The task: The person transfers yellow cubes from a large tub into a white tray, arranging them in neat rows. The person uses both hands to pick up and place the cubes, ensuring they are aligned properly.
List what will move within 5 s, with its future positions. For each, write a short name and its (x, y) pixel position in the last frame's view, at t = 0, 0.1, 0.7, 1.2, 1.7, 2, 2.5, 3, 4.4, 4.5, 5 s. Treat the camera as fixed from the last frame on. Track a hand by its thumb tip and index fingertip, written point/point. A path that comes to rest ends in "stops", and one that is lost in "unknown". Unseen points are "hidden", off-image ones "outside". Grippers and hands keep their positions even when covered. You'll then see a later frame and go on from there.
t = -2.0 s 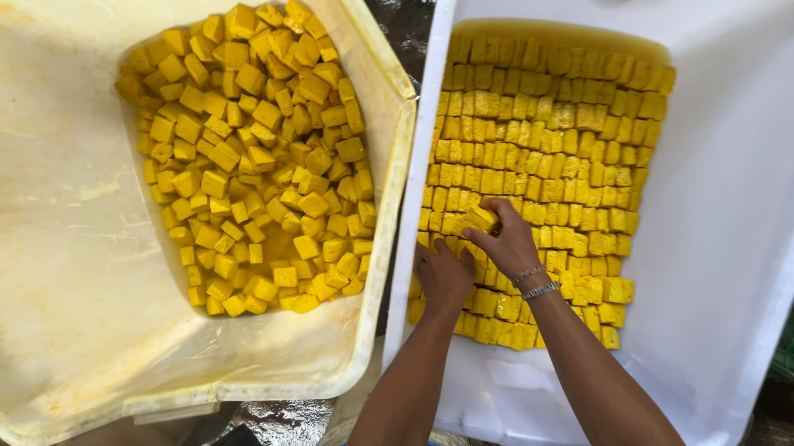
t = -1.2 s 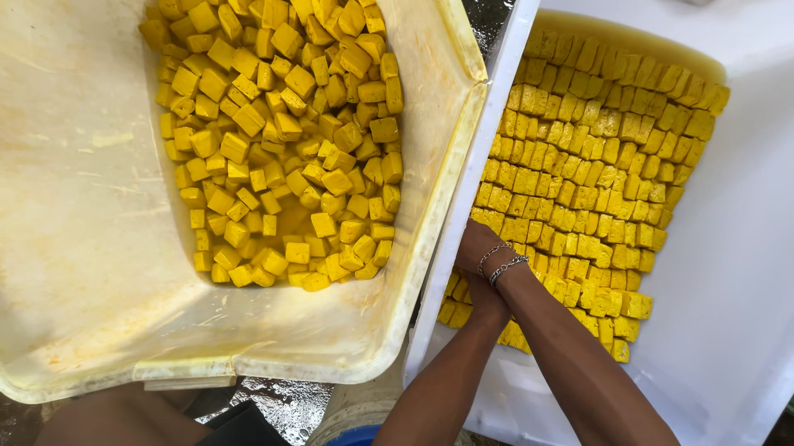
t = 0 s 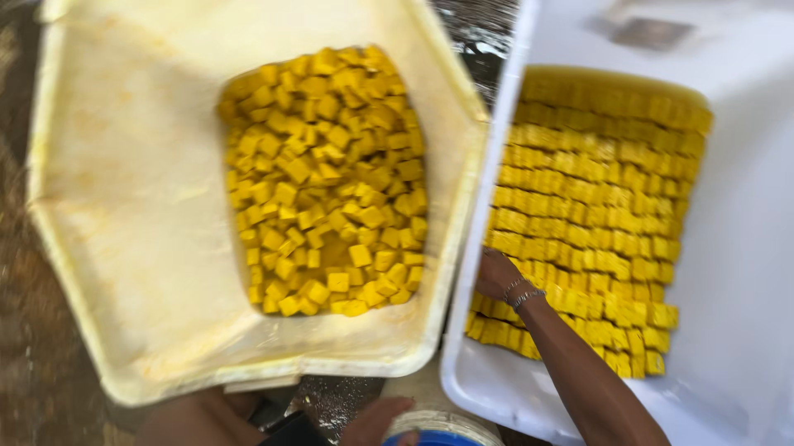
bunch of yellow cubes: hidden hidden hidden (401, 207) (395, 220) hidden hidden hidden (373, 275) (377, 284) (346, 250)
left hand: (418, 427)/(410, 399) (375, 416)/(371, 387) (246, 212)/(256, 208) (212, 203)/(222, 198) (197, 206)/(210, 202) (191, 206)/(207, 200) (196, 206)/(211, 202) (194, 203)/(211, 199) (215, 199)/(227, 195) (214, 195)/(226, 191) (236, 204)/(241, 197)
right hand: (465, 276)/(459, 259) (476, 289)/(472, 272) (372, 188)/(371, 180) (395, 213)/(409, 199) (383, 259)/(376, 241) (378, 254)/(379, 239) (280, 227)/(262, 224) (333, 238)/(325, 240) (364, 296)/(365, 259) (366, 296)/(365, 262) (352, 267)/(347, 232)

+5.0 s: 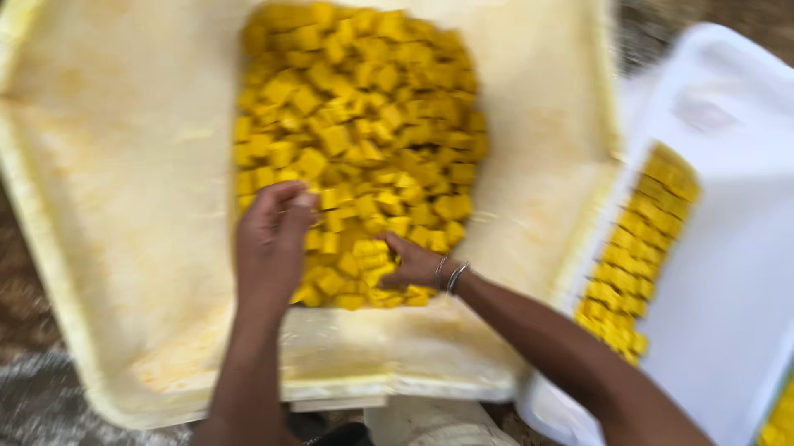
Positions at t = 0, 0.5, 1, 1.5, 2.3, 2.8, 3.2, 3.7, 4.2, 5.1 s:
bunch of yellow cubes: (373, 263) (674, 297) (628, 318) (618, 326) (635, 325) hidden hidden hidden hidden hidden
left hand: (306, 204)/(305, 191) (547, 309)/(521, 266) (543, 306)/(536, 267) (548, 309)/(542, 271) (559, 318)/(555, 282) (581, 343)/(550, 291) (391, 238)/(380, 214) (360, 218)/(348, 196) (365, 216)/(354, 194) (366, 211)/(356, 195)
right hand: (382, 285)/(375, 241) (672, 324)/(682, 269) (642, 335)/(630, 317) (616, 332)/(619, 314) (628, 327)/(632, 311) (531, 185)/(527, 170) (486, 183)/(481, 170) (481, 188)/(480, 173) (477, 195)/(473, 182) (477, 217)/(466, 205)

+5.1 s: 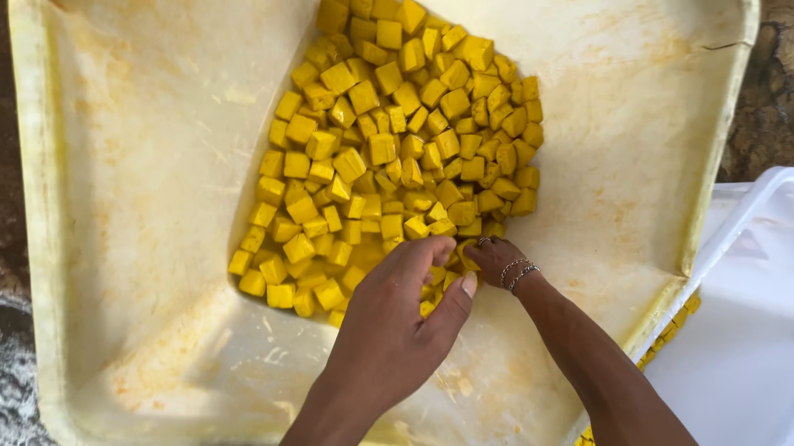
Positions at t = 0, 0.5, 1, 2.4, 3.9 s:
bunch of yellow cubes: (469, 254) (431, 256) (433, 207) hidden (320, 261)
left hand: (472, 275)/(446, 244) (444, 266)/(425, 226) (398, 249)/(390, 224) (390, 250)/(384, 223) (343, 272)/(341, 248)
right hand: (479, 261)/(470, 246) (441, 270)/(440, 248) (420, 218)/(434, 200) (387, 238)/(375, 226) (327, 280)/(324, 260)

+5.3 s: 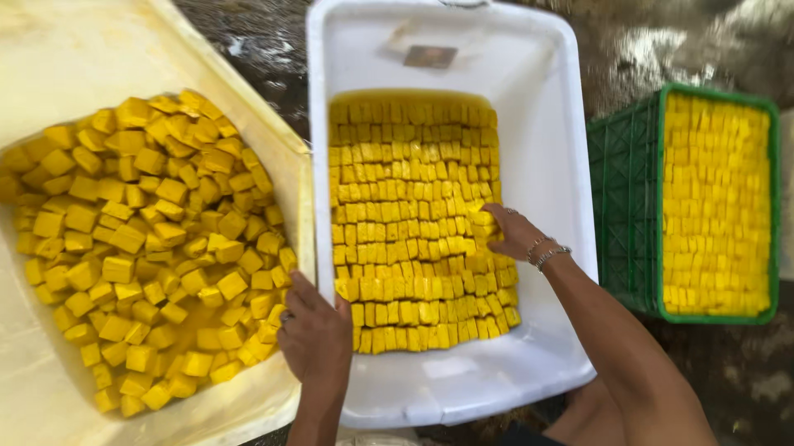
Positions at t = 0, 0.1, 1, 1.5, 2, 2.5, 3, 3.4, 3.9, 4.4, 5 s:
bunch of yellow cubes: (481, 223) (476, 224) (445, 257) (433, 264) hidden hidden hidden hidden hidden hidden hidden
bunch of yellow cubes: hidden hidden hidden hidden hidden hidden hidden (294, 166) (275, 154) (263, 165) (259, 187)
left hand: (338, 293)/(286, 268) (336, 293)/(287, 270) (350, 290)/(302, 269) (346, 284)/(300, 263) (354, 290)/(307, 261) (322, 303)/(289, 271) (58, 302)/(43, 278) (73, 296)/(72, 275) (62, 287)/(67, 271) (74, 289)/(80, 273) (72, 289)/(78, 272)
right hand: (490, 246)/(484, 207) (483, 243)/(475, 210) (437, 268)/(434, 251) (431, 278)/(431, 258) (433, 263)/(439, 237) (258, 172)/(253, 147) (294, 170)/(313, 158) (288, 173)/(298, 158) (276, 167)/(272, 146) (276, 172)/(258, 158) (274, 194)/(248, 187)

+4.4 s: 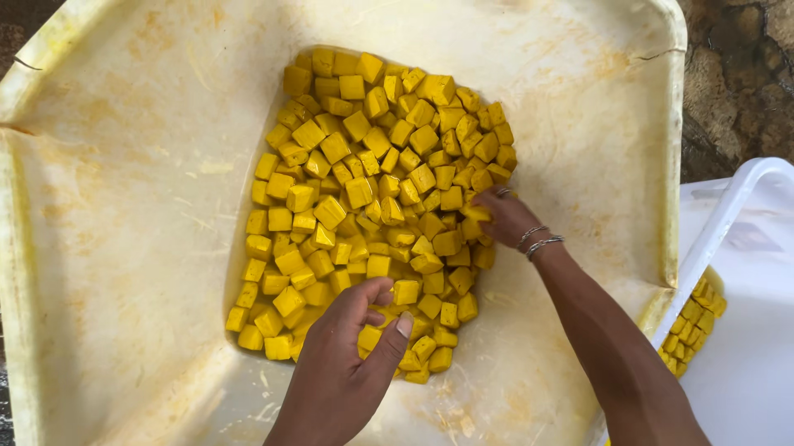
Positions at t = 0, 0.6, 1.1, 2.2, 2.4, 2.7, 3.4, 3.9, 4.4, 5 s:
bunch of yellow cubes: (476, 212) (460, 229) (461, 227) (422, 248) (423, 240) (430, 245) (632, 393) (558, 372) (538, 372) (543, 379)
left hand: (405, 322)/(385, 284) (404, 321)/(381, 280) (394, 315)/(374, 277) (395, 323)/(370, 283) (393, 322)/(371, 283) (402, 313)/(382, 279) (552, 445)/(533, 394) outside/(552, 408) outside/(557, 417) outside/(547, 411)
right hand: (483, 226)/(478, 203) (469, 244)/(451, 222) (473, 240)/(456, 216) (446, 256)/(418, 241) (437, 262)/(426, 230) (432, 269)/(431, 225) (605, 399)/(623, 356) (557, 381)/(542, 359) (527, 377)/(524, 356) (526, 393)/(536, 355)

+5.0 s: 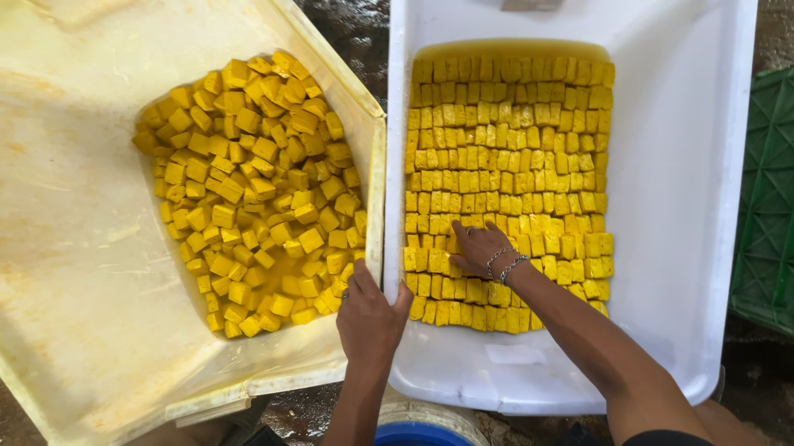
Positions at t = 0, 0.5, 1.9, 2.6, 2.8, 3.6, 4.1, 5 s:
bunch of yellow cubes: (457, 244) (439, 228) hidden hidden hidden hidden hidden hidden
bunch of yellow cubes: hidden hidden (343, 176) (324, 192) (323, 192) (312, 206) (318, 209) (327, 188)
left hand: (402, 284)/(358, 262) (415, 280)/(371, 254) (122, 248)/(136, 240) (111, 246)/(132, 237) (112, 244)/(134, 237) (140, 242)/(155, 237) (131, 242)/(146, 236) (325, 223)/(327, 218)
right hand: (453, 262)/(457, 228) (441, 193)/(446, 172) (342, 185)/(341, 165) (329, 198)/(325, 184) (329, 196)/(320, 178) (316, 214)/(306, 196) (330, 224)/(310, 202) (318, 197)/(329, 168)

